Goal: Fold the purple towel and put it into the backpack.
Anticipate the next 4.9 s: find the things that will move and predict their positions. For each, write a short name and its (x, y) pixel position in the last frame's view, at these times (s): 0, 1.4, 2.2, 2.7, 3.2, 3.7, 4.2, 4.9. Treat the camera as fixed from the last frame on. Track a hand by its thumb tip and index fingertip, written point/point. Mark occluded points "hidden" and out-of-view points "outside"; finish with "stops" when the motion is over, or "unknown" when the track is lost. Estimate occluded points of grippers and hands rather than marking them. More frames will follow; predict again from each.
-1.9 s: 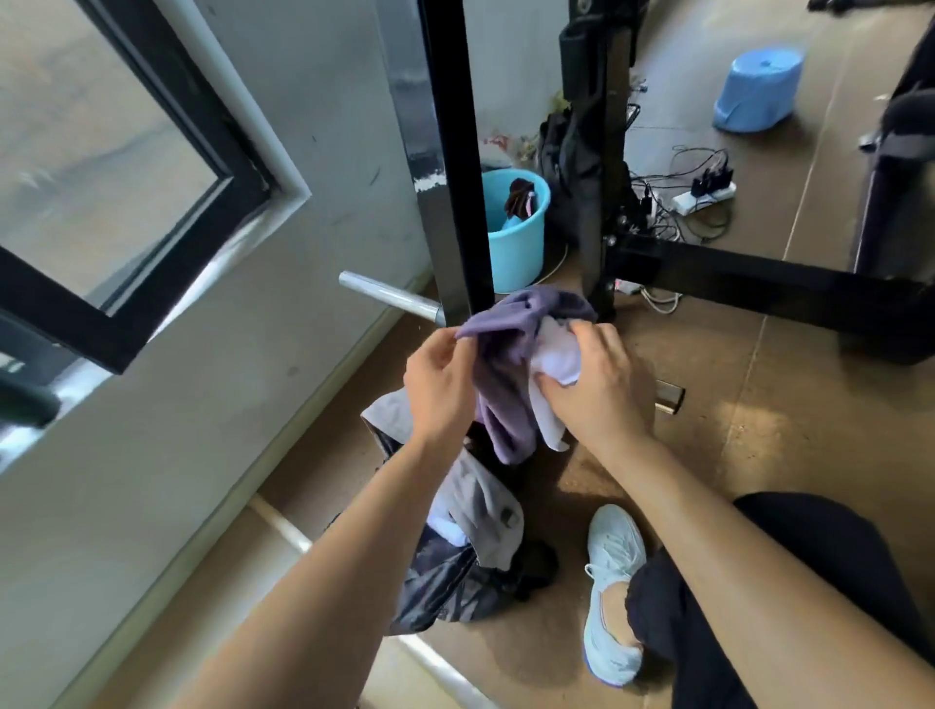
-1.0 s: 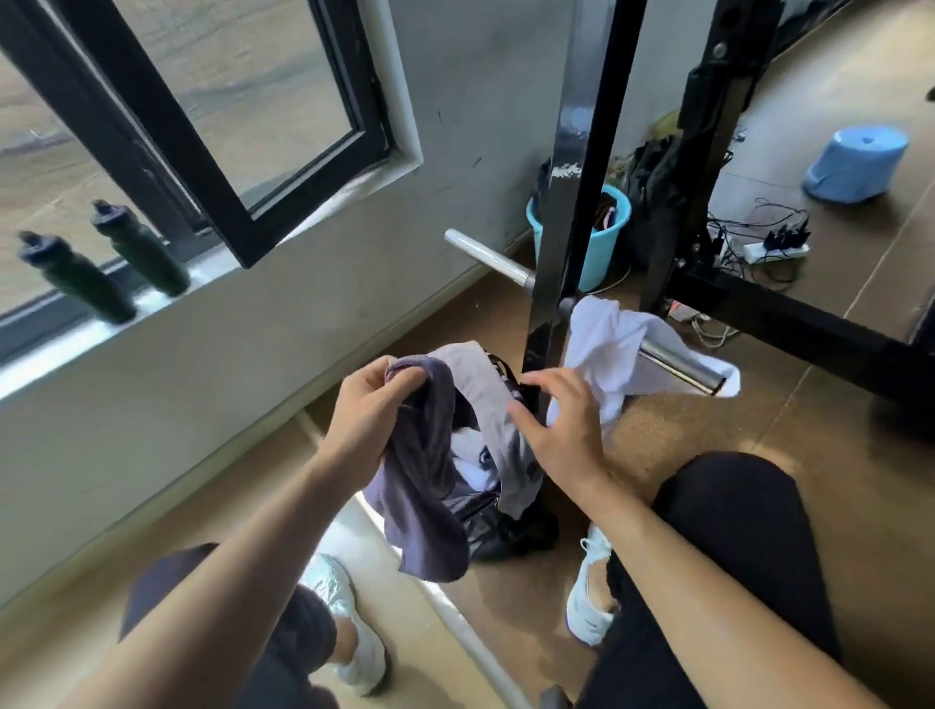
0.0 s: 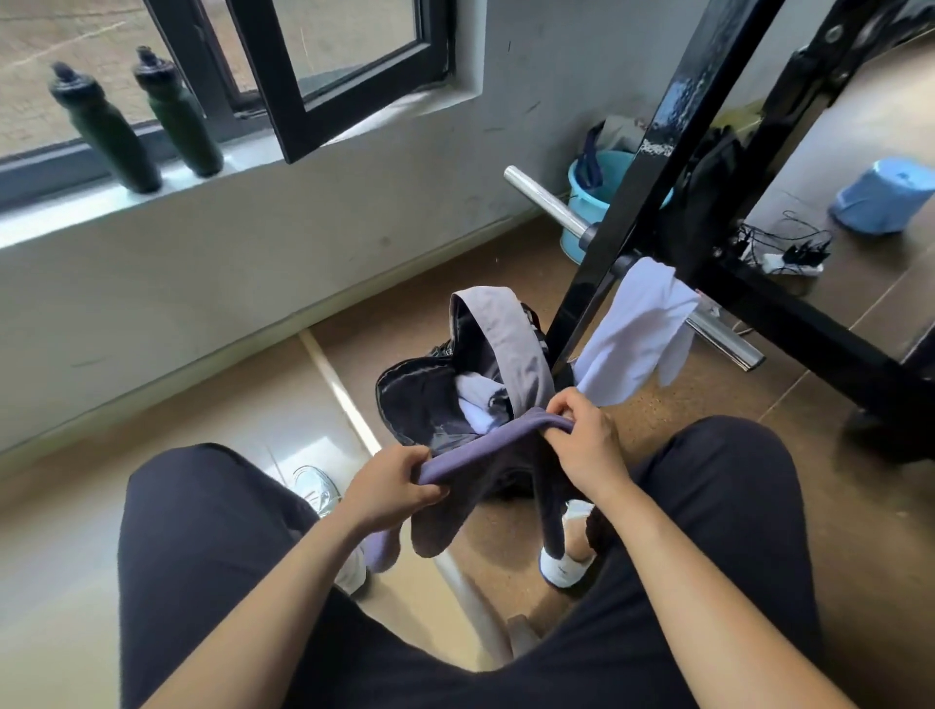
purple towel: (475, 471) (473, 472) (469, 501) (463, 480) (467, 496) (463, 491) (493, 457) (517, 438)
left hand: (443, 489)/(419, 486) (448, 443)/(441, 455) (475, 462)/(464, 466) (455, 444)/(453, 449) (453, 457)/(468, 445) (466, 469)/(470, 451) (487, 489)/(490, 485) (437, 458)/(442, 455)
right hand: (548, 428)/(553, 421) (505, 436)/(500, 440) (466, 448)/(453, 439) (479, 451)/(477, 435) (473, 469)/(463, 426) (482, 443)/(482, 435) (517, 407)/(519, 407) (583, 374)/(595, 362)

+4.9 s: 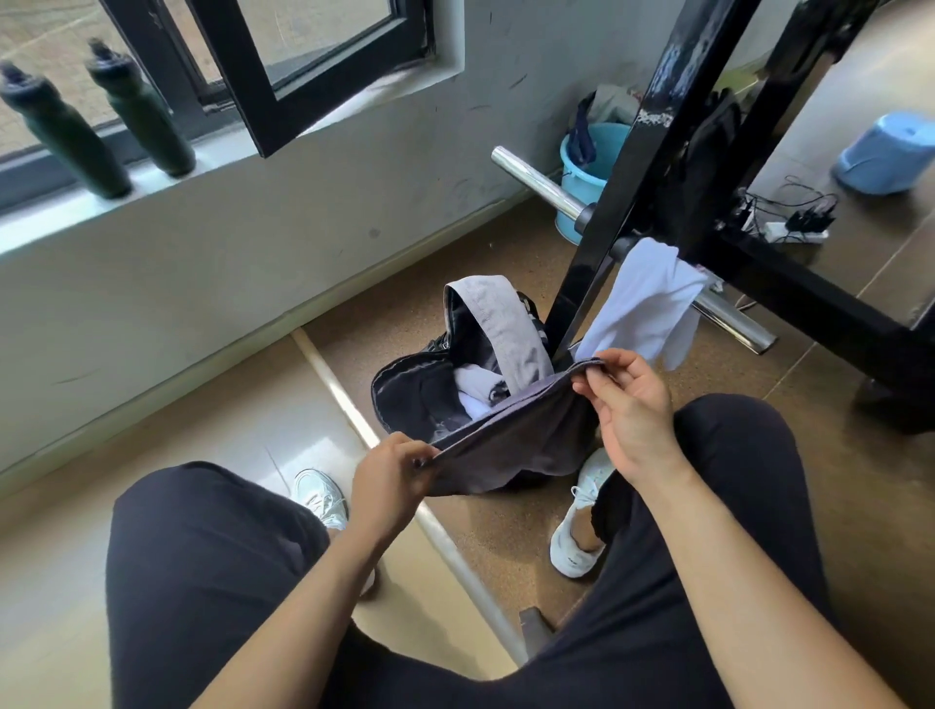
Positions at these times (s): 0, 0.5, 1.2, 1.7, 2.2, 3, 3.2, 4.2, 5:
purple towel: (519, 439) (482, 440) (468, 441) (470, 460) (461, 434) (486, 477) (496, 454) (510, 409) (519, 440)
left hand: (436, 463)/(441, 460) (380, 445)/(378, 443) (361, 414)/(364, 410) (369, 408)/(355, 438) (463, 450)/(458, 452) (470, 480)/(471, 469) (456, 498)/(458, 494) (464, 471)/(453, 481) (455, 497)/(428, 499)
right hand: (584, 370)/(597, 356) (581, 379)/(582, 375) (576, 382)/(577, 387) (555, 382)/(567, 402) (470, 458)/(470, 451) (494, 424)/(490, 416) (512, 390)/(509, 385) (554, 320)/(554, 313) (598, 381)/(594, 364)

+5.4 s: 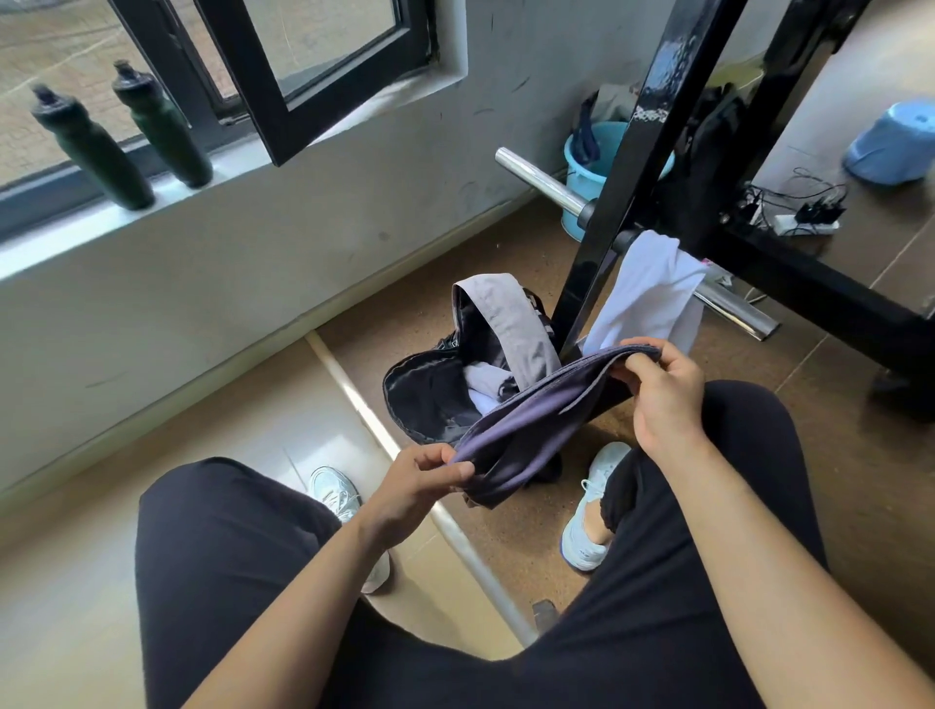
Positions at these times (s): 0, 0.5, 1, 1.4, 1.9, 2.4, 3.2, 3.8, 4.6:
purple towel: (538, 421) (521, 424) (502, 445) (502, 444) (496, 434) (479, 447) (484, 469) (503, 426) (488, 435)
left hand: (476, 472)/(460, 477) (438, 455)/(427, 470) (408, 474)/(385, 478) (377, 404)/(428, 438) (383, 400)/(390, 401) (449, 409)/(450, 405) (452, 428)/(461, 391) (485, 445)/(484, 445) (444, 435)/(431, 429)
right hand: (624, 362)/(621, 348) (608, 373)/(598, 363) (590, 360)/(595, 373) (580, 372)/(584, 394) (583, 361)/(594, 392) (493, 415)/(531, 445) (494, 438)/(491, 438) (545, 379)/(527, 387) (532, 401)/(514, 409)

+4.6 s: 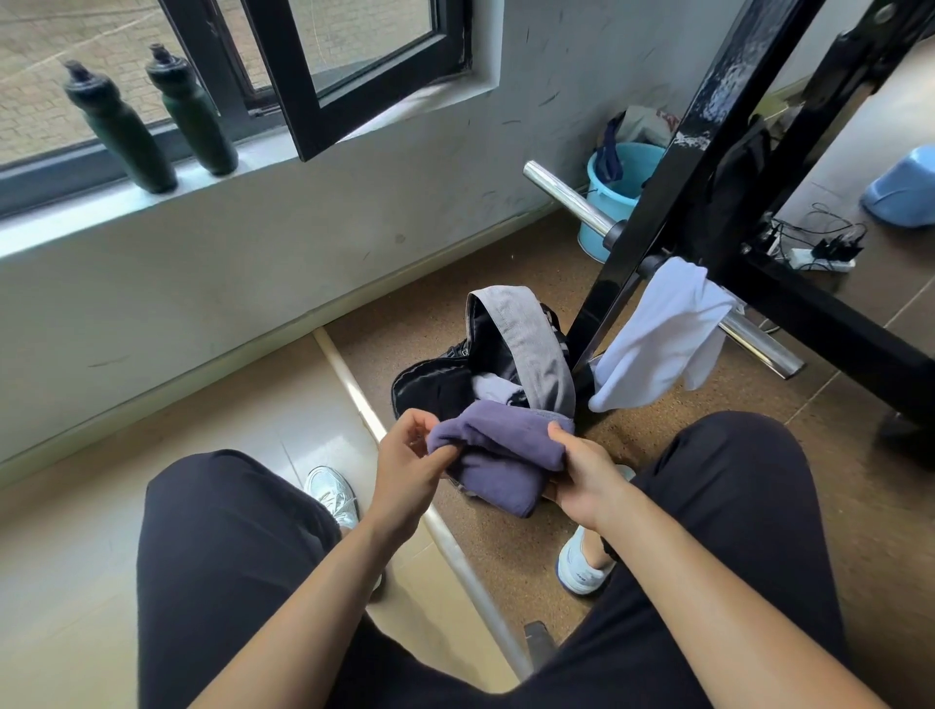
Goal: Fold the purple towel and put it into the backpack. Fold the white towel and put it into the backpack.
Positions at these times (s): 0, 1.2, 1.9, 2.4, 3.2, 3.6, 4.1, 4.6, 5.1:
purple towel: (501, 453) (503, 444) (508, 445) (496, 464) (459, 421) (487, 387) (498, 413) (495, 405) (485, 398)
left hand: (457, 450)/(444, 443) (486, 474)/(473, 416) (501, 496)/(505, 431) (482, 443)/(470, 408) (471, 420)/(466, 389) (501, 378)/(480, 350) (504, 410)/(476, 384) (493, 384)/(496, 387) (666, 331)/(636, 287)
right hand: (548, 421)/(528, 428) (527, 420)/(519, 420) (547, 405)/(504, 418) (506, 436)/(498, 424) (519, 409)/(520, 393) (532, 397)/(531, 363) (540, 397)/(545, 364) (543, 385)/(549, 360) (703, 323)/(719, 313)

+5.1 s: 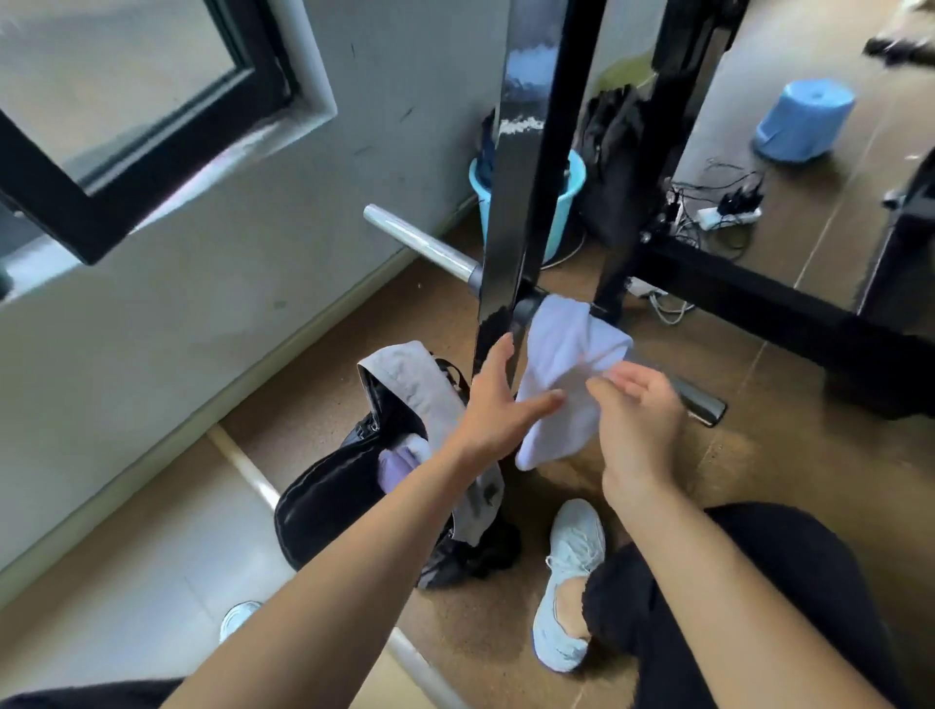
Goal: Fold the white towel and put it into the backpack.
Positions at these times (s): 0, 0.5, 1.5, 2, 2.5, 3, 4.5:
white towel: (567, 368) (533, 412) (422, 648) (428, 640) (381, 646) (400, 610) (405, 630)
left hand: (560, 392)/(518, 338) (494, 452)/(507, 447) (396, 705)/(378, 675) (372, 646)/(392, 638) (326, 630)/(344, 655) (331, 677)/(297, 689) (359, 661)/(374, 611)
right hand: (596, 380)/(614, 361) (594, 391)/(596, 374) (405, 616)/(412, 606) (395, 611)/(399, 598) (421, 609)/(415, 574) (460, 551)/(469, 559) (383, 627)/(378, 600)

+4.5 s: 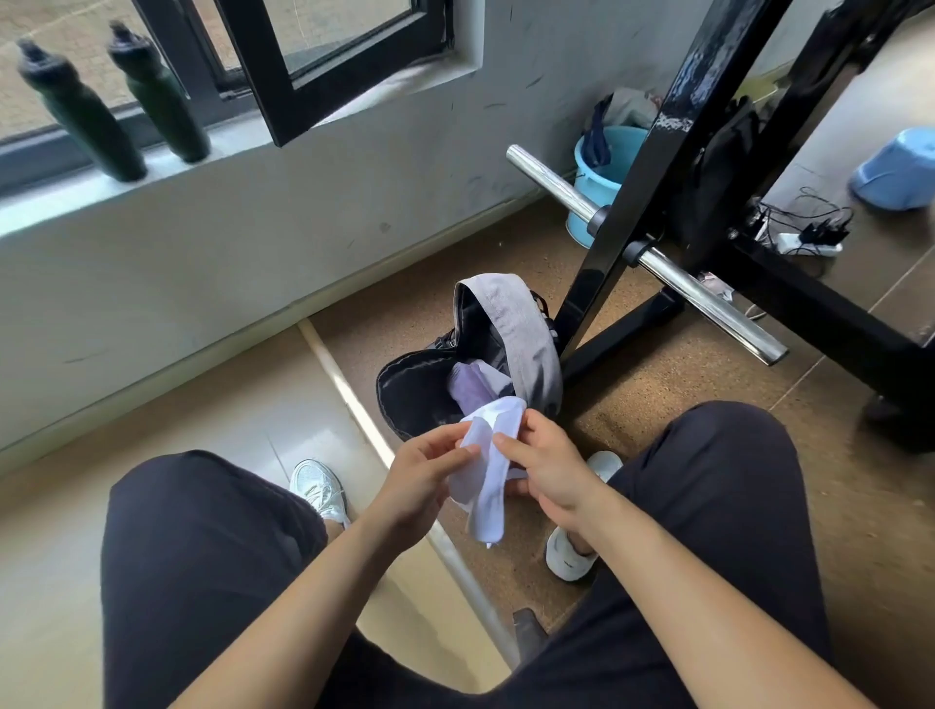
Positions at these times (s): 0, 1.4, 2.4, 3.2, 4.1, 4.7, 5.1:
white towel: (488, 465) (478, 466) (487, 482) (485, 479) (526, 445) (477, 431) (471, 429)
left hand: (478, 449)/(483, 430) (464, 441)/(480, 413) (469, 439)/(471, 435) (459, 442)/(468, 436) (430, 459)/(446, 454) (373, 390)/(385, 414) (373, 392)/(372, 429)
right hand: (493, 437)/(488, 423) (505, 432)/(514, 409) (483, 439)/(477, 430) (489, 432)/(484, 430) (577, 370)/(567, 374) (596, 381)/(589, 391) (577, 389)/(570, 404)

